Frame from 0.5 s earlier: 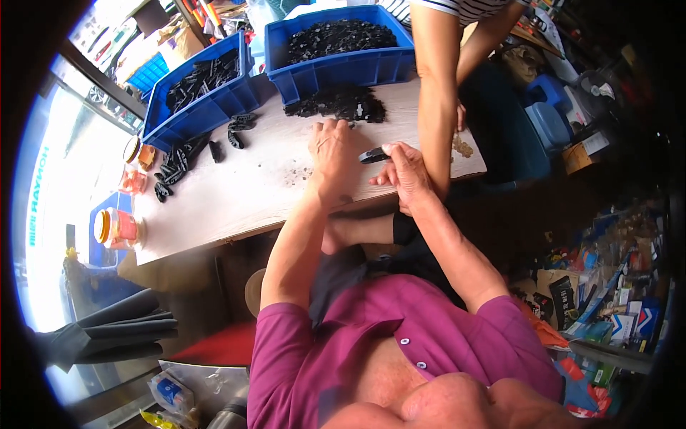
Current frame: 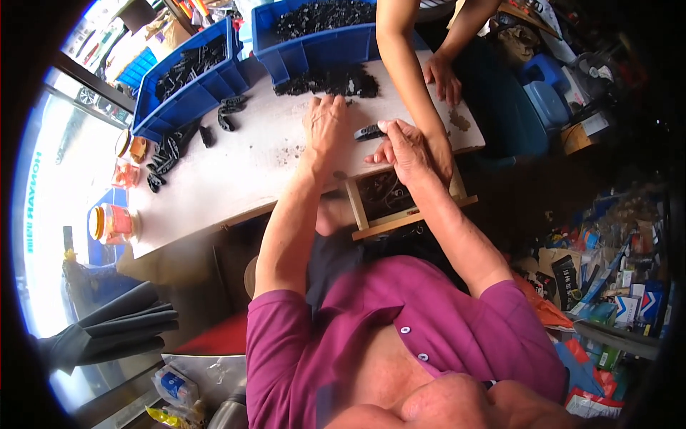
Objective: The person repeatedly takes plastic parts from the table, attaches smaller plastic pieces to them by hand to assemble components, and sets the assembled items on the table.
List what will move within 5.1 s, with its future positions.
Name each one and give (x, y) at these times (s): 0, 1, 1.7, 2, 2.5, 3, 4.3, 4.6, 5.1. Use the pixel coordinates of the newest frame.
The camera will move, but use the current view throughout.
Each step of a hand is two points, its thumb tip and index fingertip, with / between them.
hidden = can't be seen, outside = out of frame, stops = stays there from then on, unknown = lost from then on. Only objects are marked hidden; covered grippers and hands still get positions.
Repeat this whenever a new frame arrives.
long black plastic shell: (369, 133) (371, 138) (365, 143) (360, 149) (345, 173) (329, 225) (349, 194) (405, 146) (381, 139)
small black plastic insert: hidden hidden (317, 101) (321, 97) (322, 98) (324, 96) (324, 96) (322, 96) (344, 118)
left hand: (343, 107)/(340, 107) (342, 109)/(344, 103) (325, 100)/(324, 98) (322, 100)/(321, 95) (323, 99)/(321, 96) (321, 98)/(321, 95) (321, 99)/(322, 97) (320, 99)/(320, 97) (338, 120)/(337, 118)
right hand: (382, 124)/(383, 137) (384, 128)/(383, 140) (377, 132)/(376, 145) (370, 138)/(373, 150) (355, 159)/(361, 171) (332, 217)/(340, 223) (357, 184)/(361, 194) (420, 139)/(419, 150) (422, 112)/(420, 114)

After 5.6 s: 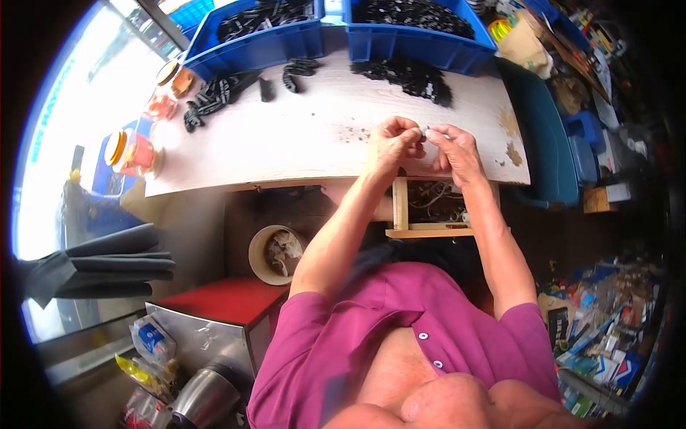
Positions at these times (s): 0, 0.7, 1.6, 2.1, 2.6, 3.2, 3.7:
long black plastic shell: (289, 82) hidden (371, 119) (375, 118) (387, 131) (417, 137) (422, 138)
left hand: (417, 130)/(418, 130) (291, 81)/(283, 85) (372, 126)/(365, 116) (381, 134)/(378, 125) (379, 133)/(378, 121) (428, 141)/(426, 135) (418, 130)/(418, 134)

